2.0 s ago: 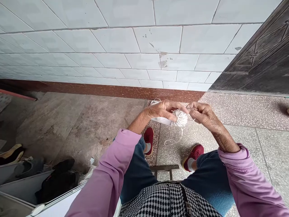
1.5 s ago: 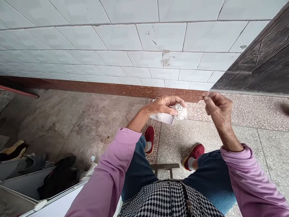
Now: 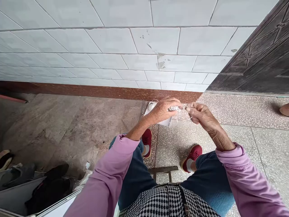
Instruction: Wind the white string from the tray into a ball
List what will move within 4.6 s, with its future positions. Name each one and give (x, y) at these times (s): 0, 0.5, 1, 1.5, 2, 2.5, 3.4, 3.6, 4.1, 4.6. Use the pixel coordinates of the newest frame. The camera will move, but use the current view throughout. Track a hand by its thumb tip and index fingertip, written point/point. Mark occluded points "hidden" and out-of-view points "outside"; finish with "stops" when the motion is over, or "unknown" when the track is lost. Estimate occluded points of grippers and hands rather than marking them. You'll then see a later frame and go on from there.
ball of white string: (175, 110) (177, 113) (168, 111) (181, 111) (186, 120) (191, 137) (187, 103) (180, 97) (183, 114) (139, 78)
left hand: (177, 111)/(183, 110) (179, 116)/(181, 109) (165, 112)/(169, 104) (179, 112)/(182, 104) (186, 121)/(191, 115) (189, 142)/(196, 136) (187, 107)/(183, 96) (182, 97)/(178, 89) (180, 114)/(186, 106) (139, 74)/(139, 70)
right hand: (186, 108)/(189, 111) (183, 112)/(192, 121) (190, 110)/(194, 117) (186, 107)/(180, 103) (193, 114)/(196, 121) (204, 125)/(208, 135) (188, 112)/(191, 118) (179, 119)/(183, 125) (194, 111)/(197, 119) (206, 107)/(214, 112)

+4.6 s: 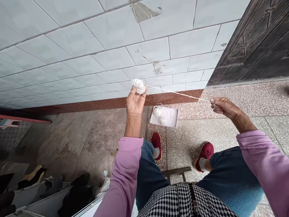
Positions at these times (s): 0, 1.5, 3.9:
ball of white string: (139, 86) (176, 101) (171, 88)
left hand: (138, 82)/(138, 79) (175, 103)/(177, 94) (169, 85)/(170, 85)
right hand: (207, 102)/(217, 106) (182, 108)/(185, 114) (188, 87)/(187, 81)

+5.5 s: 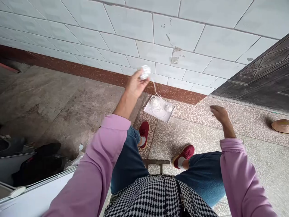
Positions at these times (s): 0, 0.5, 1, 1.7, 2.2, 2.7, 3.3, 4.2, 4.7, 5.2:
ball of white string: (144, 72) (178, 84) (183, 90) (180, 97) (181, 96) (184, 97) (139, 62) (116, 78) (112, 79) (169, 80)
left hand: (144, 69)/(142, 68) (182, 84)/(178, 80) (186, 94)/(183, 87) (182, 103)/(183, 95) (182, 101)/(181, 93) (182, 96)/(188, 92) (138, 58)/(138, 57) (111, 74)/(114, 73) (109, 76)/(109, 73) (166, 76)/(169, 76)
right hand: (208, 108)/(207, 108) (180, 103)/(177, 106) (181, 103)/(178, 106) (191, 101)/(189, 108) (186, 105)/(186, 111) (195, 100)/(198, 108) (207, 104)/(207, 107) (251, 99)/(255, 109) (240, 109)/(243, 111) (183, 101)/(181, 94)

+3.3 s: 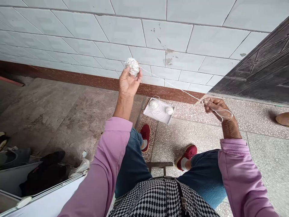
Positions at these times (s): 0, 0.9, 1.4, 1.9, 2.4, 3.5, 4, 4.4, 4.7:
ball of white string: (132, 67) (112, 84) (109, 85) (164, 82) (137, 76) (186, 107) (184, 105) (182, 106) (180, 96)
left hand: (131, 63)/(131, 62) (107, 81)/(111, 80) (105, 83)/(105, 80) (161, 78)/(164, 77) (135, 72)/(137, 72) (186, 110)/(192, 104) (179, 104)/(190, 102) (180, 105)/(188, 104) (175, 97)/(185, 95)
right hand: (203, 102)/(204, 106) (249, 94)/(254, 104) (239, 105)/(242, 107) (179, 102)/(177, 94) (193, 104)/(193, 109) (196, 102)/(197, 105) (196, 103)/(195, 109) (190, 104)/(196, 112) (192, 103)/(196, 110)

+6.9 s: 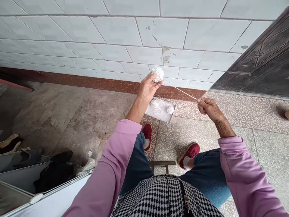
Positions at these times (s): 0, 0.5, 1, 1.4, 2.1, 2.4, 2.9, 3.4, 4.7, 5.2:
ball of white string: (157, 75) (134, 71) (175, 88) (179, 95) (183, 104) (180, 89) (180, 112) (162, 86) (170, 86) (169, 85)
left hand: (158, 74)/(158, 72) (133, 68)/(131, 68) (175, 87)/(176, 86) (182, 100)/(180, 92) (182, 107)/(183, 99) (180, 94)/(179, 88) (178, 112)/(180, 111) (163, 78)/(173, 77) (169, 75)/(178, 81) (169, 76)/(178, 80)
right hand: (196, 100)/(197, 105) (213, 102)/(215, 106) (186, 101)/(184, 97) (185, 100)/(186, 107) (190, 98)/(191, 105) (182, 104)/(185, 110) (187, 107)/(188, 110) (202, 99)/(201, 99) (183, 97)/(183, 96) (180, 104)/(179, 101)

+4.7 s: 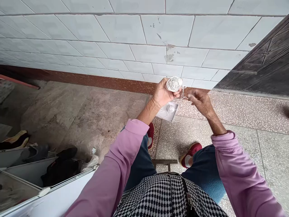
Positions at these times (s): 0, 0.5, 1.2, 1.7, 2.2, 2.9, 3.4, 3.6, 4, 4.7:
ball of white string: (174, 84) (173, 84) (171, 87) (174, 100) (175, 102) (159, 85) (170, 90) (171, 91) (170, 106) (166, 103)
left hand: (173, 73)/(182, 80) (173, 74)/(182, 78) (170, 73)/(179, 75) (184, 91)/(182, 94) (189, 94)/(185, 97) (162, 66)/(166, 70) (174, 70)/(178, 77) (176, 74)/(179, 79) (180, 102)/(180, 103) (171, 100)/(172, 102)
right hand: (187, 96)/(186, 94) (183, 102)/(181, 100) (182, 98)/(182, 99) (194, 93)/(192, 91) (191, 99)/(189, 98) (195, 111)/(197, 110) (174, 108)/(173, 107) (174, 106)/(176, 107) (200, 91)/(203, 96) (220, 84)/(220, 90)

